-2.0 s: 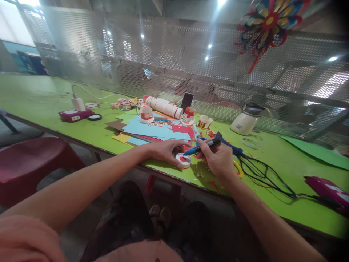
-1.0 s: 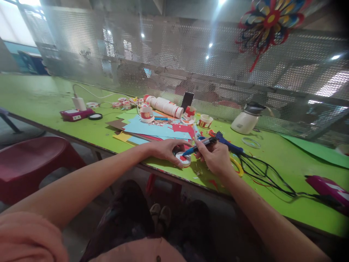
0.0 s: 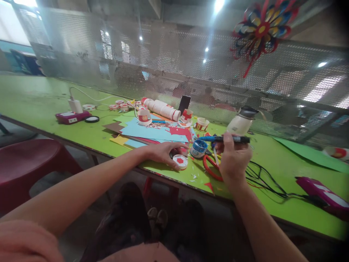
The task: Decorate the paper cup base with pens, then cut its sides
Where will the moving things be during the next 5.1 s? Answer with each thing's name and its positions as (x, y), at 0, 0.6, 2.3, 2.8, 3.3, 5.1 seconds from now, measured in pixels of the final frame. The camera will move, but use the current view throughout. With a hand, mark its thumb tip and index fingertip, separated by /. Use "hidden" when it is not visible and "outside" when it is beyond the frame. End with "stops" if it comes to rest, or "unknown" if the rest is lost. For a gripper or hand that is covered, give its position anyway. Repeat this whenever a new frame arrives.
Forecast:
white paper cup base with red hexagon: (180, 162) (180, 160) (181, 159) (181, 160) (181, 152) (170, 122)
blue pen with black end: (225, 139) (210, 141) (231, 120) (222, 117) (214, 115) (214, 115)
small blue paint pot: (198, 149) (197, 149) (224, 126) (217, 122) (211, 119) (211, 119)
left hand: (179, 172)/(188, 151) (180, 168)/(189, 149) (179, 170)/(189, 152) (180, 162)/(191, 155) (181, 161)/(191, 147) (173, 143)/(172, 99)
right hand: (225, 132)/(225, 137) (204, 138)/(204, 143) (227, 119)/(230, 116) unknown

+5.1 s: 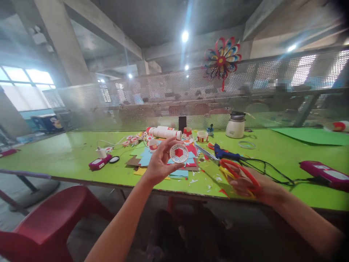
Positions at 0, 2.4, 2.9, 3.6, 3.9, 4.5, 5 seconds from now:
white paper cup base with red hexagon: (179, 153) (182, 135) (182, 136) (195, 146) (200, 150) (203, 153) (203, 153)
left hand: (185, 166)/(176, 138) (185, 137)/(183, 131) (186, 141)/(184, 130) (199, 154)/(200, 140) (204, 159)/(206, 144) (205, 159)/(206, 147) (202, 160)/(205, 147)

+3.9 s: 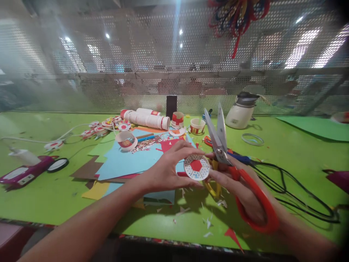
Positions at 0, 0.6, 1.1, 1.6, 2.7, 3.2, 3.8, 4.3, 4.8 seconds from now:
white paper cup base with red hexagon: (197, 167) (201, 167) (201, 168) (202, 167) (203, 171) (199, 167) (198, 166) (200, 169) (198, 165)
large scissors with red and yellow handles: (226, 162) (227, 164) (230, 162) (232, 167) (240, 162) (235, 163) (228, 165) (227, 165) (229, 162)
left hand: (204, 188)/(210, 155) (204, 181)/(207, 157) (199, 178)/(206, 156) (200, 180)/(209, 155) (205, 184)/(206, 158) (194, 175)/(204, 154) (201, 176)/(206, 156) (202, 181)/(207, 158) (199, 178)/(200, 157)
right hand: (211, 171)/(206, 159) (209, 174)/(208, 159) (214, 169)/(212, 157) (211, 175)/(212, 161) (219, 171)/(217, 154) (213, 177)/(214, 156) (208, 177)/(209, 158) (207, 174)/(208, 157) (214, 166)/(208, 156)

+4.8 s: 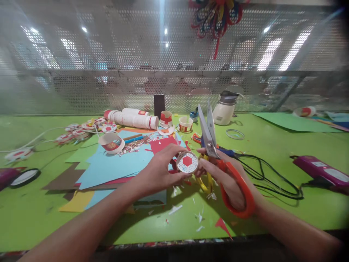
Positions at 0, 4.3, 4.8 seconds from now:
white paper cup base with red hexagon: (187, 162) (153, 137) (155, 135)
large scissors with red and yellow handles: (215, 156) hidden (204, 182)
left hand: (189, 174)/(189, 154) (156, 149)/(163, 126) (157, 148)/(163, 127)

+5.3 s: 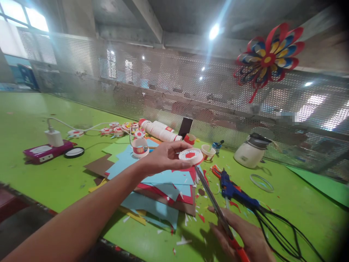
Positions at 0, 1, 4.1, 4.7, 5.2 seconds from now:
white paper cup base with red hexagon: (191, 156) (190, 154) (198, 169) (197, 167) (196, 166)
large scissors with red and yellow handles: (223, 221) (224, 217) (230, 232) stops
left hand: (193, 167)/(195, 153) (192, 162)/(195, 148) (191, 191)/(210, 153) (192, 189)/(211, 153) (194, 187)/(210, 153)
right hand: (215, 228)/(210, 212) (216, 222)/(210, 215) (219, 244)/(212, 228) (217, 241)/(210, 228) (222, 243)/(213, 228)

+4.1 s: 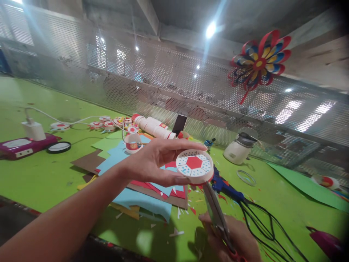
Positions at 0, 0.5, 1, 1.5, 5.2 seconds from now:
left hand: (188, 187)/(207, 150) (189, 184)/(208, 149) (190, 183)/(206, 150) (190, 182)/(207, 151) (190, 176)/(204, 150)

